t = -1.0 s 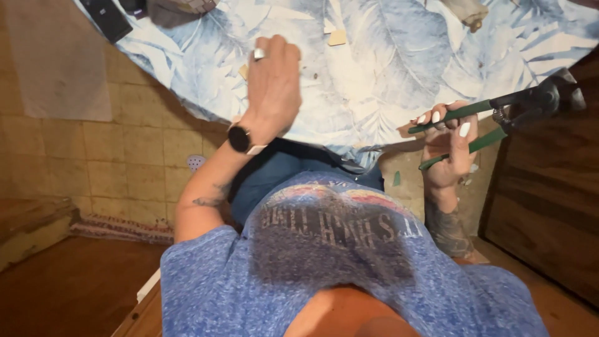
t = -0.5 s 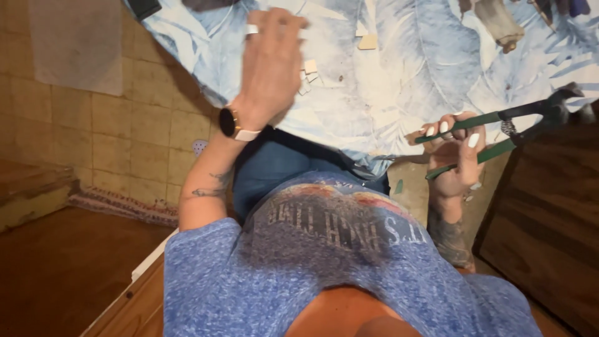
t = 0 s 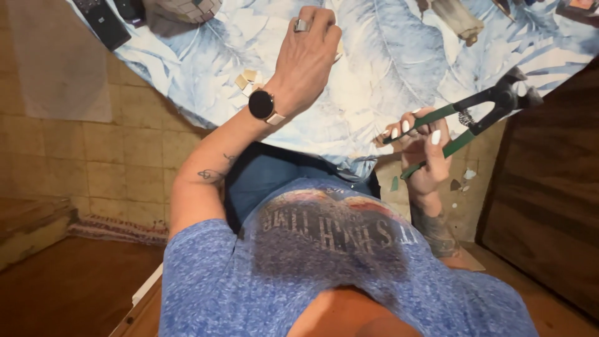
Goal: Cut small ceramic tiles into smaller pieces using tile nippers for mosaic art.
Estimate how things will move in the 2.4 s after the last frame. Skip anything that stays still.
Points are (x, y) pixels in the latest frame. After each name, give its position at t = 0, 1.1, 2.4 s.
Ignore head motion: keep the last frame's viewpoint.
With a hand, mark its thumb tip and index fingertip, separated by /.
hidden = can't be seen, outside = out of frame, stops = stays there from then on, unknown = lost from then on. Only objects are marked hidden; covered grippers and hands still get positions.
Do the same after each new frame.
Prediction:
green-handled tile nippers: (470, 114) (437, 88) (438, 126)
small square ceramic tile: hidden (381, 96) (397, 119)
left hand: (326, 49)/(327, 40) (366, 103)/(382, 93) (392, 116)/(383, 129)
right hand: (434, 134)/(418, 116) (379, 103)/(403, 93) (465, 147)/(462, 118)

